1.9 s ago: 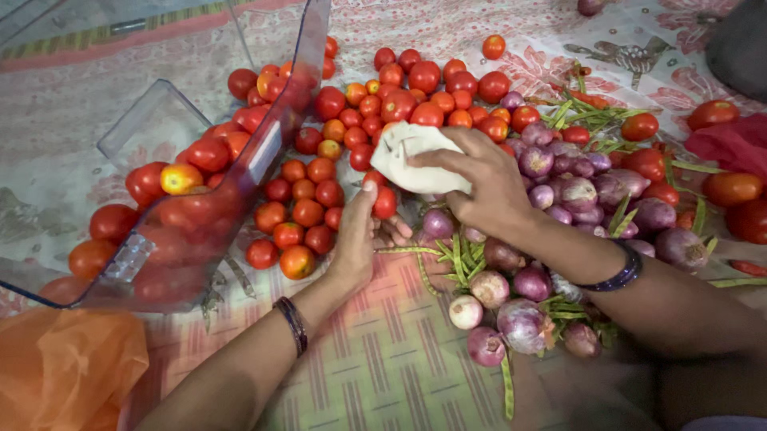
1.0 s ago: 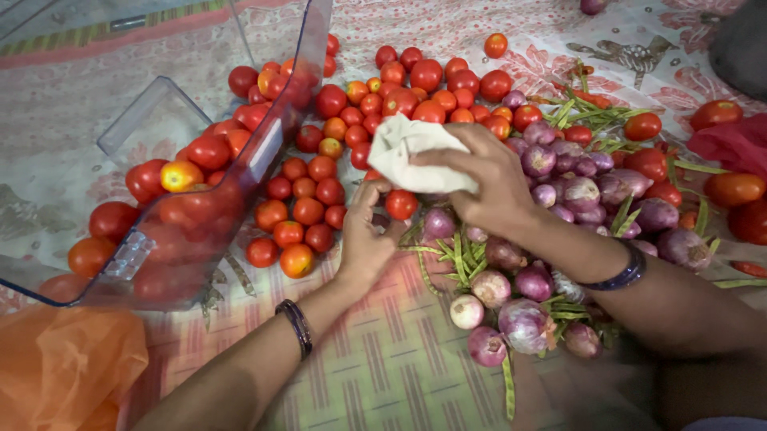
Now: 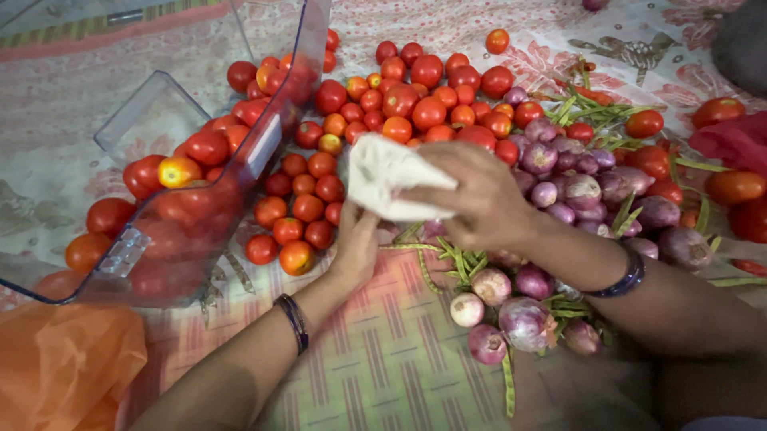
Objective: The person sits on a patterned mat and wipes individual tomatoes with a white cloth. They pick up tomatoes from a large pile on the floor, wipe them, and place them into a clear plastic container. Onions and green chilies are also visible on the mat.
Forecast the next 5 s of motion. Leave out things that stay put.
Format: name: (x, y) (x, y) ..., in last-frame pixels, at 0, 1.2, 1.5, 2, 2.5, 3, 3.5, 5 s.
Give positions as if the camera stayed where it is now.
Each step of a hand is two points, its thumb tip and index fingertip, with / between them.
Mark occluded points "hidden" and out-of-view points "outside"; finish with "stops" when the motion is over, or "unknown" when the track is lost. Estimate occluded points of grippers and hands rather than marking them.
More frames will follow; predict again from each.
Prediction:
white cloth: (393, 180) (422, 150) (427, 140) (423, 146) (422, 146) (419, 147) (422, 147) (418, 162)
red tomato: hidden (380, 187) (345, 130) (305, 129) (269, 129) (237, 129) stops
small red tomato: (319, 235) (319, 235) (319, 235) (319, 235) (319, 235) hidden hidden (388, 210)
left hand: (380, 196)/(383, 184) (375, 185)/(392, 188) (366, 159)/(333, 108) (260, 122)/(226, 86) (280, 137)/(235, 90) (375, 211)/(363, 193) (359, 231)/(361, 204) (377, 185)/(400, 198)
right hand: (448, 202)/(404, 193) (453, 186)/(422, 148) (460, 179)/(428, 141) (454, 182)/(423, 148) (460, 186)/(423, 150) (458, 184)/(423, 148) (460, 184)/(426, 149) (461, 190)/(420, 170)

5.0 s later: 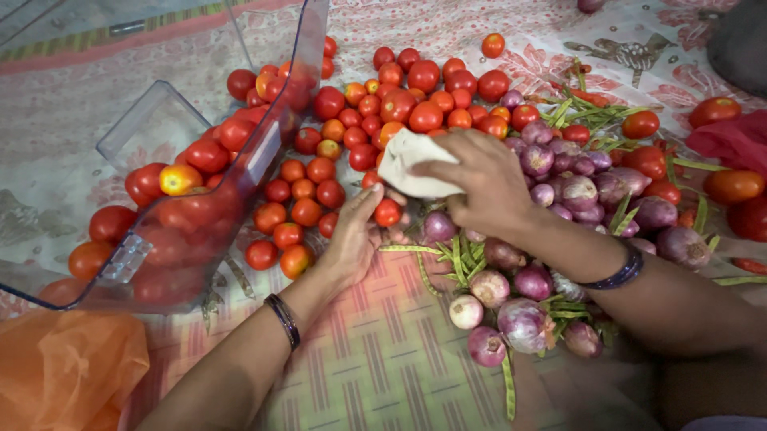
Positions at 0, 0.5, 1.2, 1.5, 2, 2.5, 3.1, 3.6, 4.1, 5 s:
white cloth: (415, 164) (406, 162) (389, 192) (394, 172) (404, 161) (393, 176) (415, 163) stops
small red tomato: (386, 212) (392, 204) (376, 204) (369, 205) (385, 195) hidden hidden hidden hidden hidden
left hand: (375, 187)/(398, 200) (412, 216)/(392, 191) (360, 191)/(390, 192) (354, 182)/(387, 199) (392, 203)/(391, 188) (409, 215)/(402, 198) (244, 96)/(237, 62) (255, 107)/(233, 59) (253, 104)/(229, 75) (289, 125)/(252, 85)
right hand: (458, 191)/(417, 172) (457, 192)/(414, 172) (443, 219)/(398, 209) (450, 203)/(403, 188) (453, 190)/(413, 172) (449, 200)/(406, 188) (464, 191)/(419, 166) stops

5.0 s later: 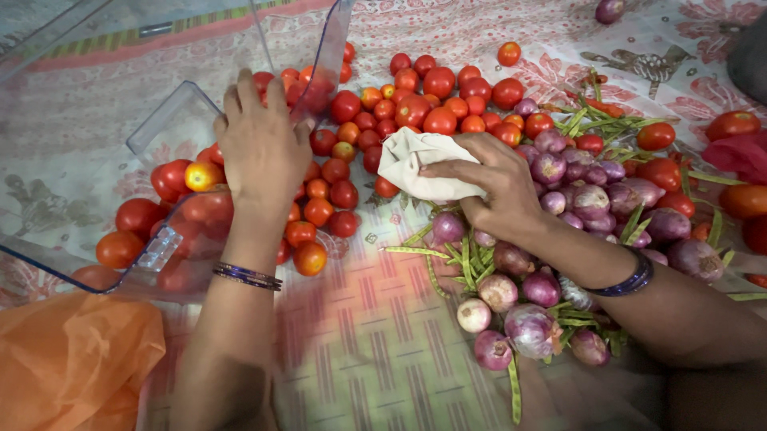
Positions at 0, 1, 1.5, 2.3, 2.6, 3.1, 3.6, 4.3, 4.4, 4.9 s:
white cloth: (425, 165) (434, 147) (404, 199) (400, 182) (412, 182) (414, 188) (415, 178) (403, 179) (392, 207) (402, 192)
orange-yellow tomato: (309, 259) (379, 239) hidden hidden (393, 215) (381, 211) (393, 205) hidden hidden hidden
left hand: (306, 125)/(273, 86) (380, 258)/(384, 225) (418, 230)/(414, 201) (386, 199)/(412, 207) (376, 198)/(408, 220) (367, 186)/(402, 208) (417, 222)/(398, 186) (404, 205)/(411, 195) (386, 200)/(402, 193) (382, 197)/(406, 205)
right hand: (473, 193)/(430, 170) (482, 185)/(444, 156) (440, 243)/(408, 228) (450, 217)/(410, 204) (458, 207)/(419, 196) (440, 239)/(432, 223) (462, 206)/(425, 197) (457, 203)/(415, 195) (440, 252)/(411, 237) (457, 216)/(417, 210)

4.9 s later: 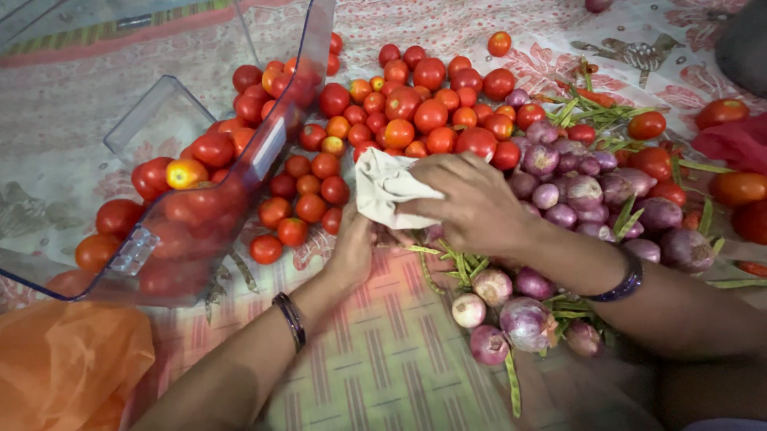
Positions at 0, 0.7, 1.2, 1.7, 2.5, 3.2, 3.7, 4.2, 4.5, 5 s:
white cloth: (393, 189) (420, 166) (414, 167) (418, 177) (394, 192) (416, 168) (415, 169) (415, 166) (416, 164) (389, 196)
orange-yellow tomato: hidden (403, 206) (381, 199) (382, 209) (280, 190) (65, 151) (131, 209) stops
left hand: (373, 194)/(397, 202) (418, 224)/(400, 189) (363, 189)/(401, 198) (367, 188)/(397, 203) (411, 222)/(400, 196) (104, 167)/(60, 115) (90, 204)/(87, 148) (339, 229)/(349, 208) (333, 247)/(343, 226) (393, 225)/(405, 204)
right hand: (450, 212)/(409, 207) (463, 191)/(420, 171) (463, 193)/(416, 173) (460, 196)/(423, 188) (441, 221)/(413, 213) (466, 193)/(423, 174) (466, 195)/(424, 178) (463, 194)/(422, 174) (465, 194)/(426, 172) (436, 224)/(411, 218)

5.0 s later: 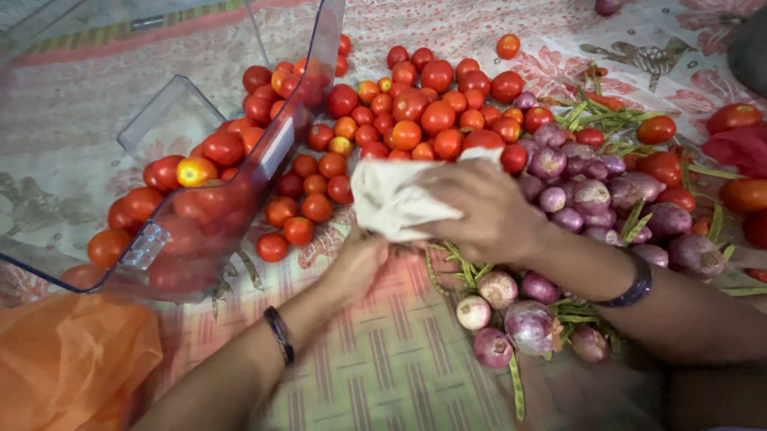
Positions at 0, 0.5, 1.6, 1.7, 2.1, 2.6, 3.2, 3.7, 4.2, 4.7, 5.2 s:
white cloth: (398, 198) (395, 208) (396, 211) (407, 193) (397, 209) (395, 211) (404, 207) (417, 189) (412, 193) (402, 209) (402, 206)
left hand: (401, 227)/(413, 206) (366, 205)/(397, 203) (414, 239)/(386, 189) (410, 235)/(387, 194) (419, 244)/(380, 194) (399, 233)/(375, 187) (374, 205)/(391, 204) (371, 202)/(398, 207) (392, 219)/(391, 198) (419, 246)/(408, 214) (404, 240)/(398, 204)
right hand: (444, 226)/(418, 220) (436, 247)/(422, 243) (442, 249)/(415, 239) (458, 220)/(422, 207) (442, 239)/(416, 228) (448, 250)/(415, 235) (443, 239)/(429, 231) (459, 217)/(427, 206) (465, 212)/(424, 206) (425, 250)/(392, 210) (439, 241)/(406, 218)

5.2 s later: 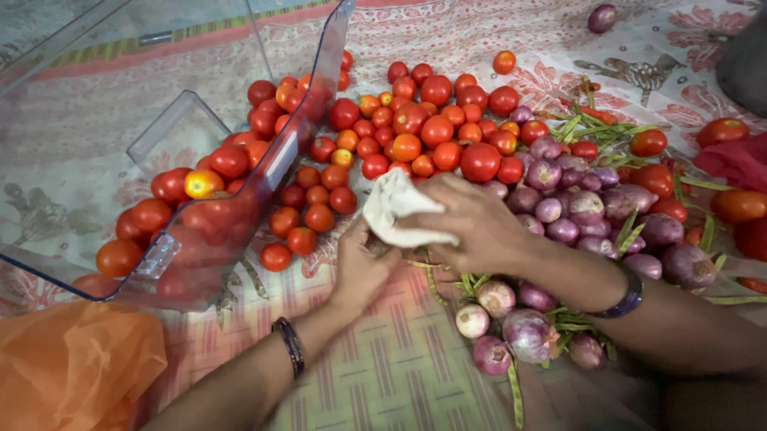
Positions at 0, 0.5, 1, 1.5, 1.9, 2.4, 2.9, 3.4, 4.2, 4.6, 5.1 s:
white cloth: (401, 211) (426, 184) (428, 184) (431, 181) (431, 182) (401, 219) (402, 210) (397, 212) (424, 176) (422, 183) (427, 186)
small red tomato: hidden (340, 133) (272, 80) hidden hidden hidden hidden hidden hidden hidden hidden
small red tomato: (343, 200) (343, 200) (343, 200) (348, 202) (353, 203) hidden hidden hidden (398, 218) (383, 206) (379, 218)
left hand: (403, 244)/(397, 208) (345, 156)/(347, 114) (289, 60)/(276, 56) (369, 205)/(363, 170) (356, 228)/(340, 188) (421, 252)/(413, 216) (365, 208)/(390, 198) (369, 211)/(398, 208) (414, 236)/(399, 201) (367, 199)/(395, 197) (355, 193)/(397, 225)
right hand: (438, 244)/(406, 222) (434, 216)/(419, 187) (446, 218)/(421, 189) (444, 215)/(424, 185) (446, 215)/(425, 185) (437, 257)/(395, 239) (442, 247)/(399, 230) (432, 247)/(396, 233) (451, 214)/(419, 182) (453, 221)/(417, 192) (453, 228)/(421, 208)

